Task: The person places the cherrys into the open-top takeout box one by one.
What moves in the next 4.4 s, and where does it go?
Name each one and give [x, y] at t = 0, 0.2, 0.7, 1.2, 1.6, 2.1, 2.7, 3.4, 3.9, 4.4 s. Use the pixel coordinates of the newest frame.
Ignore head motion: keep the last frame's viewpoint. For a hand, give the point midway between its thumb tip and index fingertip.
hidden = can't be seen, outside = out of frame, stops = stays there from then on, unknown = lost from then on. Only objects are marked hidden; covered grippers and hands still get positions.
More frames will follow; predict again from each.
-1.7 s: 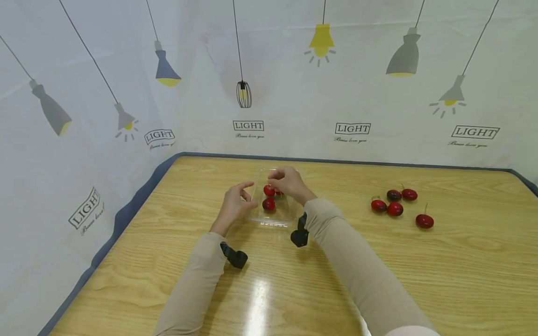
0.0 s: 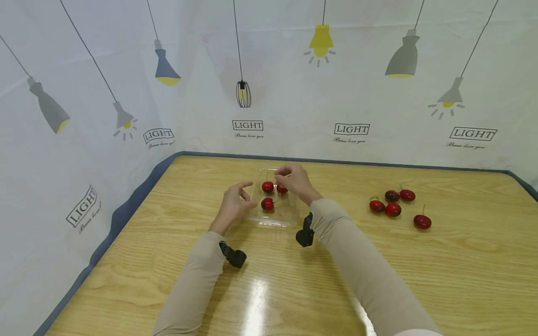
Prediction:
right hand: [276, 176] [277, 175] [282, 176] [286, 181] [294, 187] [314, 190] [347, 192] [377, 191] [395, 192] [406, 193]

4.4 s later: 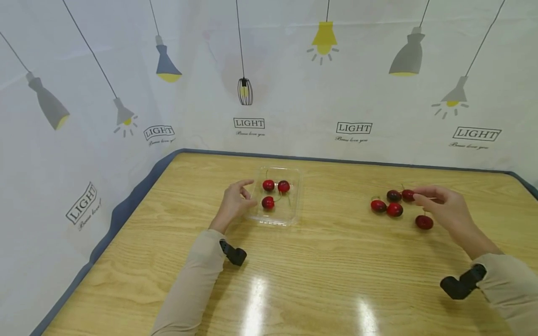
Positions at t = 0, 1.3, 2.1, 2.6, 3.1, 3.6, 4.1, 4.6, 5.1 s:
dark red cherry: [425, 222] [425, 222] [424, 222] [424, 222] [424, 223] [420, 223] [418, 225] [415, 225] [412, 225]
right hand: [408, 193] [422, 198] [415, 202] [415, 203] [417, 202] [419, 205] [416, 208] stops

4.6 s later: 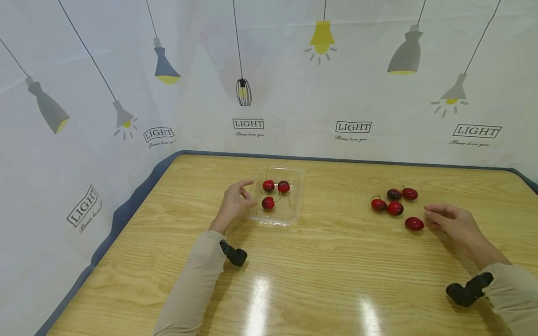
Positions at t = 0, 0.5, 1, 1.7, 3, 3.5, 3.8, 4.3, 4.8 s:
dark red cherry: [414, 224] [412, 224] [409, 222] [411, 218] [391, 206] [371, 200] [364, 199] [347, 201] [333, 197]
right hand: [416, 208] [415, 207] [413, 205] [410, 201] [389, 190] [372, 185] [363, 184] [345, 186] [331, 183]

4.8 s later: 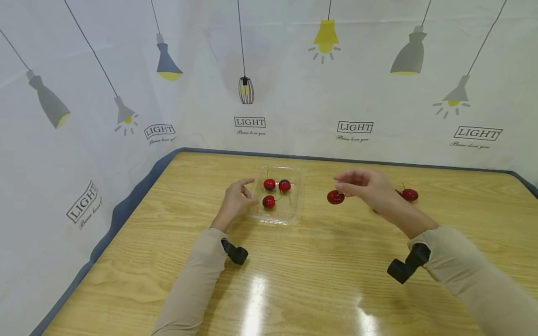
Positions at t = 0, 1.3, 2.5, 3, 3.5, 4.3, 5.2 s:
dark red cherry: [335, 197] [294, 195] [280, 179] [280, 180] [278, 180] [275, 181] [268, 185]
right hand: [333, 183] [292, 179] [280, 164] [280, 165] [278, 165] [276, 167] [268, 170]

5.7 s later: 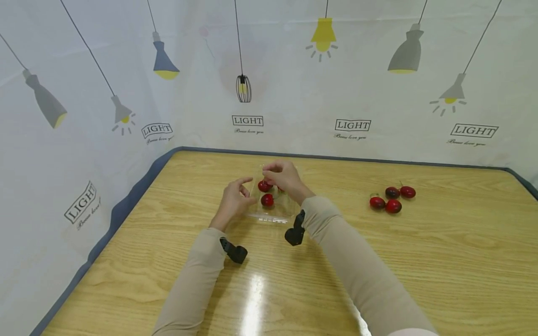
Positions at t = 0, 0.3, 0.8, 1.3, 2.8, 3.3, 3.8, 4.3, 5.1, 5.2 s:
right hand: [264, 171] [264, 172] [266, 174] [267, 176] [268, 178] [267, 178] [267, 178] [267, 175] [270, 180] [270, 182]

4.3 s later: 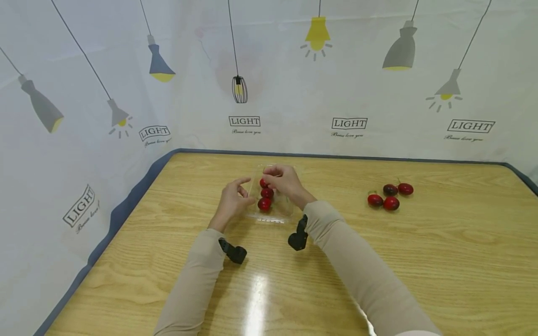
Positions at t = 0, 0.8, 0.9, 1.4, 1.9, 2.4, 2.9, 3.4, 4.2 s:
right hand: [265, 174] [267, 179] [267, 182] [275, 183] [292, 181] [315, 179] [339, 174] [359, 172] [376, 176]

